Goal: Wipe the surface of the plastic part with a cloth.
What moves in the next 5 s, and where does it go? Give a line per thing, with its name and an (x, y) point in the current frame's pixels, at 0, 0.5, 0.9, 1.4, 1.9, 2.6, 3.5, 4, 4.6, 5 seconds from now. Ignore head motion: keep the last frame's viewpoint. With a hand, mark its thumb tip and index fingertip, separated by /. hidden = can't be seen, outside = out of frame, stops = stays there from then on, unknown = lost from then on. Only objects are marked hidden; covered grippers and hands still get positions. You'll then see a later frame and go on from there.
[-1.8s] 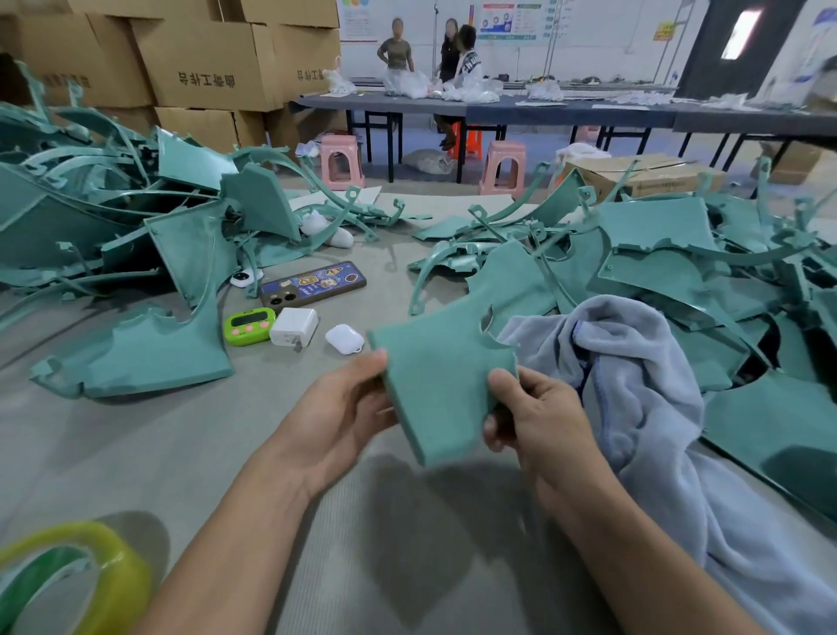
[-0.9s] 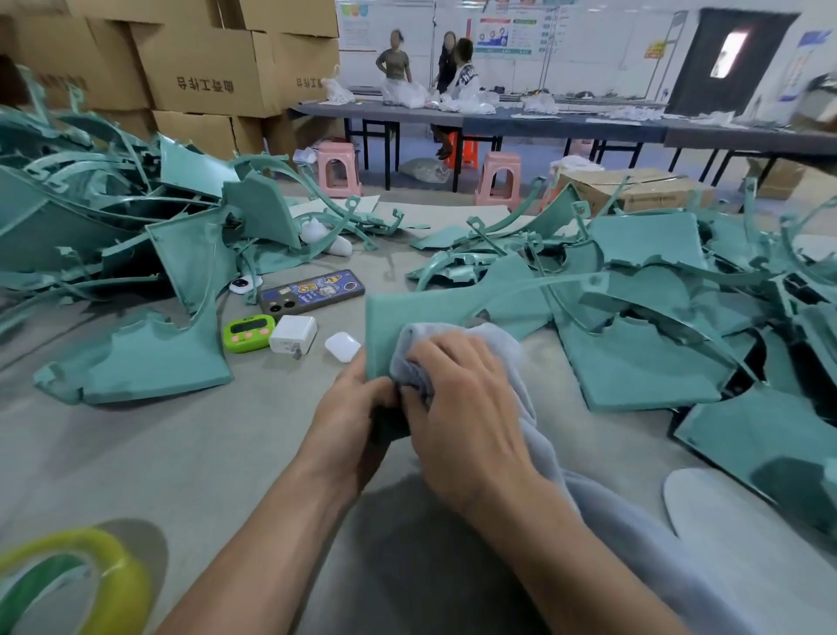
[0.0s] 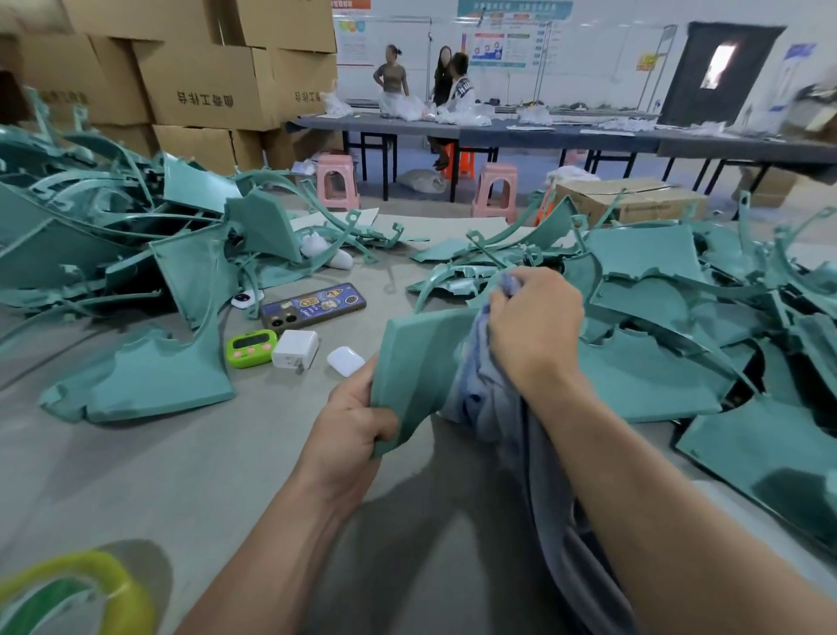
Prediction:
teal plastic part with curved arm: (421, 364) (365, 354) (406, 380) (346, 381) (358, 376) (370, 368) (389, 396) (409, 423) (465, 388) (383, 343)
light blue cloth: (510, 419) (587, 426) (477, 432) (412, 492) (415, 498) (415, 514) (525, 457) (530, 495) stops
left hand: (396, 440)/(427, 355) (352, 400)/(354, 335) (403, 381)/(396, 344) (357, 359)/(399, 354) (338, 342)/(406, 360) (346, 349)/(413, 376) (372, 387)/(380, 369) (391, 375)/(398, 393) (433, 456)/(446, 352) (372, 387)/(374, 393)
right hand: (511, 287)/(507, 312) (605, 312)/(609, 330) (468, 330)/(464, 333) (372, 409)/(380, 352) (390, 439)/(386, 375) (396, 435)/(370, 376) (577, 349)/(564, 323) (442, 403)/(429, 385) (483, 375)/(461, 382) (454, 459)/(441, 419)

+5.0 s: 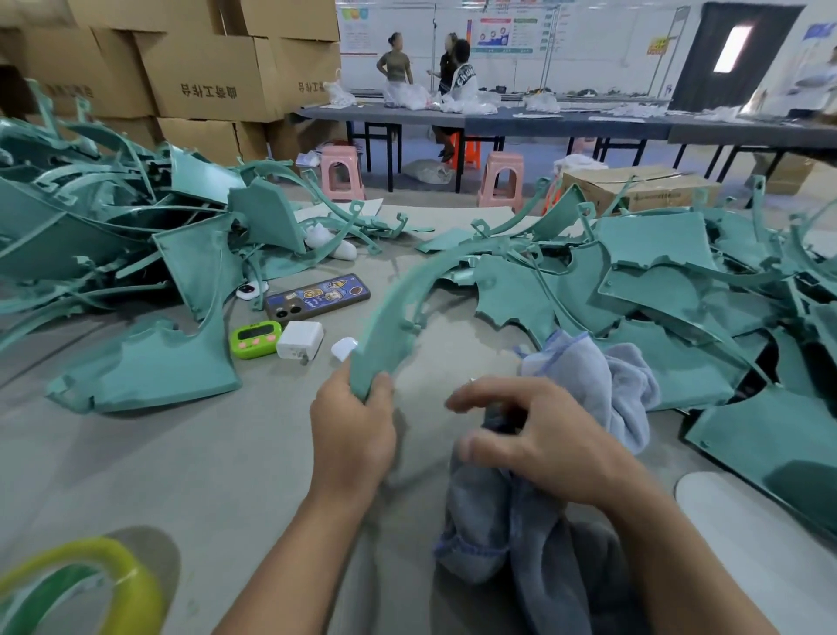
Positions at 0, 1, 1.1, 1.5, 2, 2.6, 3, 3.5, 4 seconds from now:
teal plastic part with curved arm: (388, 334) (409, 362) (408, 361) (363, 359) (373, 366) (369, 365) (367, 365) (376, 363) (415, 361)
light blue cloth: (536, 491) (493, 414) (500, 400) (590, 367) (641, 364) (659, 377) stops
yellow-handled scraper: (483, 387) (483, 387) (483, 387) (483, 387) (483, 387) (483, 387) (483, 387) (509, 413) (507, 349)
left hand: (377, 378)/(380, 384) (404, 423)/(394, 410) (397, 417)/(395, 404) (365, 398)/(363, 369) (374, 403)/(369, 372) (373, 393)/(369, 361) (373, 389)/(368, 362) (367, 362)/(367, 357) (408, 375)/(414, 352)
right hand: (460, 450)/(447, 410) (514, 282)/(508, 283) (546, 279)/(539, 279) (675, 275)/(668, 274) (519, 408)/(532, 395) (512, 398)/(505, 400) (523, 387)/(533, 405) (526, 422)/(533, 424) (503, 379)/(508, 394)

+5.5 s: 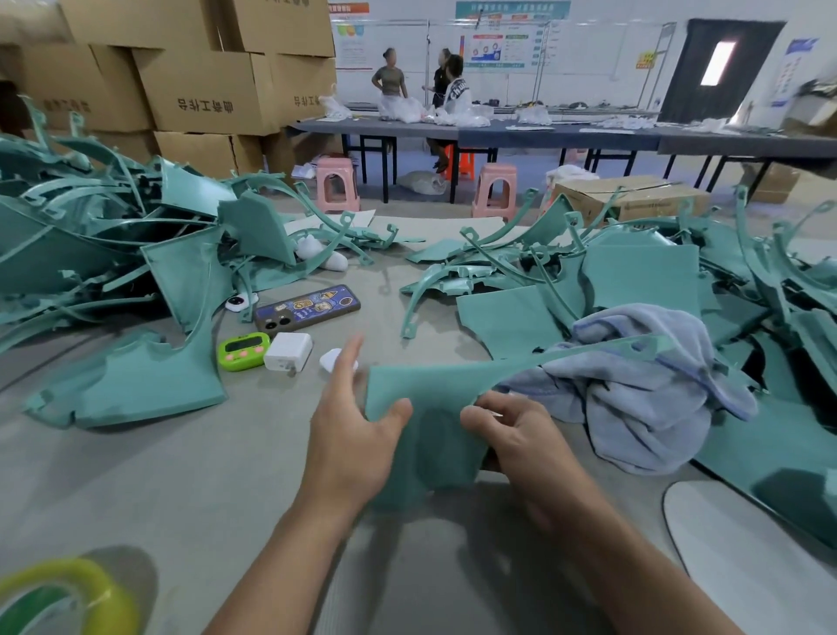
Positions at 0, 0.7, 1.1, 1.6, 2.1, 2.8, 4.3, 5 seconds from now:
teal plastic part with curved arm: (429, 426) (454, 432) (443, 425) (436, 403) (444, 417) (409, 384) (413, 416) (348, 415)
light blue cloth: (641, 386) (641, 386) (641, 386) (641, 386) (641, 386) (641, 386) (577, 427) (560, 432)
left hand: (405, 398)/(373, 339) (470, 464)/(479, 377) (430, 401)/(432, 393) (429, 412)/(434, 390) (423, 395)/(433, 397) (388, 381)/(407, 372) (431, 381)/(436, 376) (326, 351)/(394, 363)
right hand: (456, 412)/(456, 434) (469, 401)/(447, 386) (477, 417)/(453, 401) (478, 414)/(448, 392) (483, 406)/(458, 410) (547, 379)/(563, 316) (450, 382)/(453, 395) (418, 479)/(408, 483)

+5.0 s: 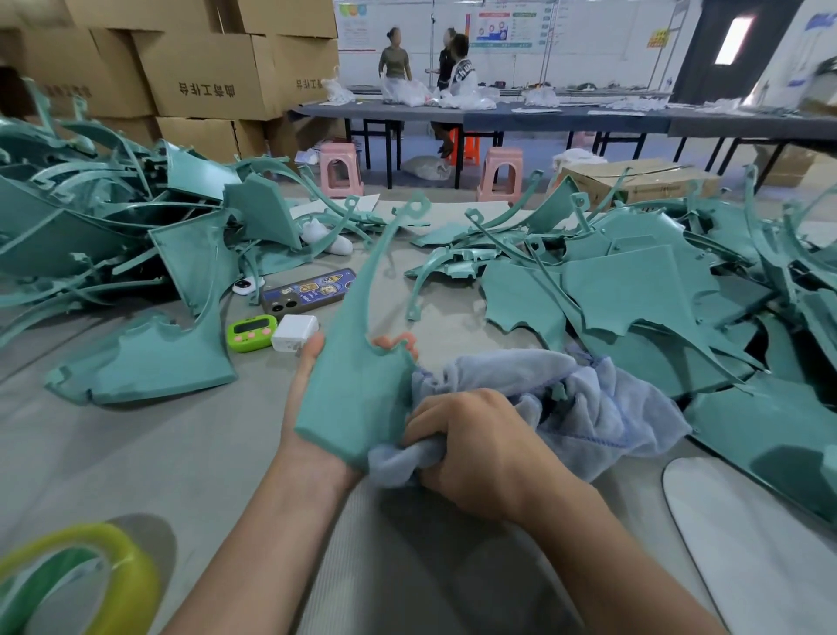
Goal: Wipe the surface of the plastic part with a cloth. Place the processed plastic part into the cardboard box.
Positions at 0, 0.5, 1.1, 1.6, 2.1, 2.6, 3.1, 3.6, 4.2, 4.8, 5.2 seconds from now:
teal plastic part with curved arm: (356, 393) (352, 403) (420, 385) (410, 389) (427, 356) (501, 334) outside outside hidden hidden hidden
left hand: (334, 330)/(400, 342) (320, 327)/(361, 332) (366, 344)/(393, 346) (367, 349)/(374, 333) (414, 379)/(419, 360) (469, 360)/(492, 306) outside outside outside (537, 337)/(540, 357) (367, 340)/(369, 325)
right hand: (424, 453)/(415, 457) (428, 398)/(408, 333) (472, 360)/(470, 381) (444, 386)/(453, 410) (465, 360)/(455, 390) (555, 367)/(533, 338) outside outside outside (657, 401)/(633, 376) (652, 340)/(664, 308)

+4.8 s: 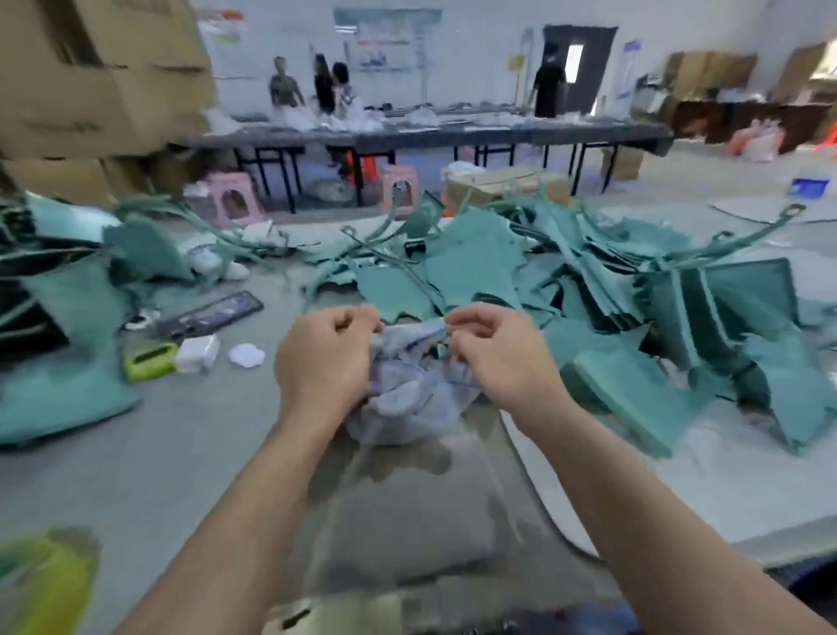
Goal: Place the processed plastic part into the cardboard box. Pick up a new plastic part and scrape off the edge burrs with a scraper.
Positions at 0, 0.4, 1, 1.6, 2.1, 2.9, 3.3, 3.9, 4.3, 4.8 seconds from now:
light blue cloth: (412, 382) (412, 382) (412, 382) (405, 389) (467, 320) (470, 313) stops
yellow-handled scraper: hidden hidden hidden hidden (372, 354) (391, 362) (397, 322) (368, 329) (355, 346) (397, 333)
teal plastic part with curved arm: hidden hidden (273, 253) (172, 311) (248, 284) (296, 332) (309, 333) (319, 350) (314, 352) (322, 347)
left hand: (368, 308)/(378, 323) (259, 343)/(260, 331) (302, 334)/(280, 295) (251, 351)/(251, 342) (247, 352)/(245, 343) (258, 379)/(256, 359) (275, 365)/(279, 350) (281, 371)/(296, 350) (285, 365)/(297, 345) (278, 369)/(292, 349)
right hand: (457, 338)/(443, 326) (485, 306)/(491, 281) (312, 302)/(291, 288) (382, 354)/(380, 356) (378, 296)/(380, 275) (424, 362)/(417, 362) (411, 336)/(419, 341) (382, 343)/(395, 351) (370, 356)/(383, 359) (409, 339)/(417, 350)

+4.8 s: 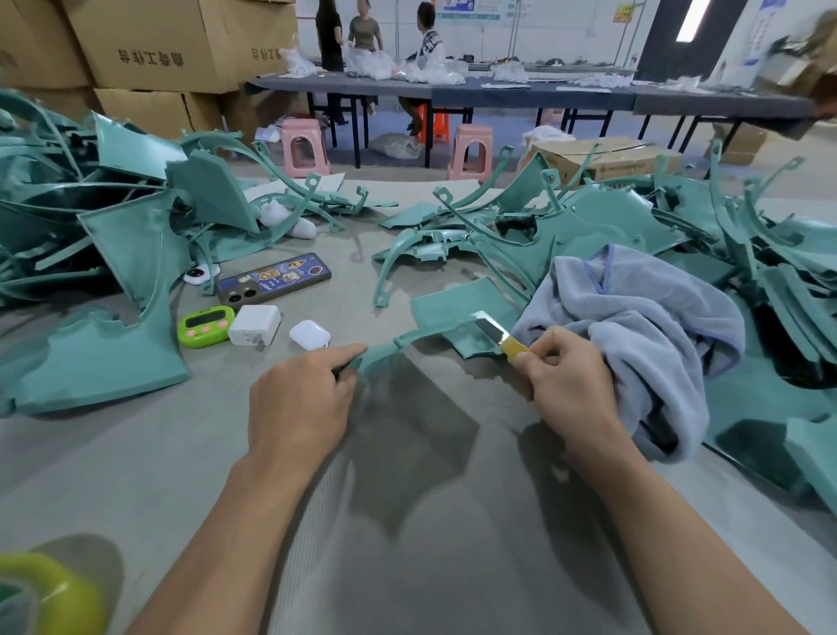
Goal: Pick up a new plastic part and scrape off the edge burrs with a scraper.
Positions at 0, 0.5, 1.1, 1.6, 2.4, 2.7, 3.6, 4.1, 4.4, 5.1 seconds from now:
yellow-handled scraper: (505, 342) (501, 341) (495, 323) (466, 341) (461, 350) (492, 331) (496, 337) (456, 355) (486, 326) (474, 331)
teal plastic part with curved arm: (403, 343) (391, 340) (384, 312) (396, 353) (408, 357) (410, 351) (442, 402) (421, 388) (409, 374) (408, 372)
left hand: (348, 364)/(367, 340) (339, 366)/(356, 340) (340, 346)/(325, 384) (377, 362)/(344, 418) (394, 366)/(401, 348) (397, 366)/(403, 359) (410, 399)/(442, 384) (388, 369)/(403, 354) (377, 359)/(382, 352) (372, 354)/(376, 357)
right hand: (515, 350)/(527, 367) (507, 348)/(521, 364) (500, 345)/(509, 358) (471, 358)/(487, 362) (472, 369)/(482, 380) (502, 346)/(506, 363) (491, 361)/(483, 360) (468, 372)/(478, 383) (497, 344)/(497, 370) (478, 350)/(486, 380)

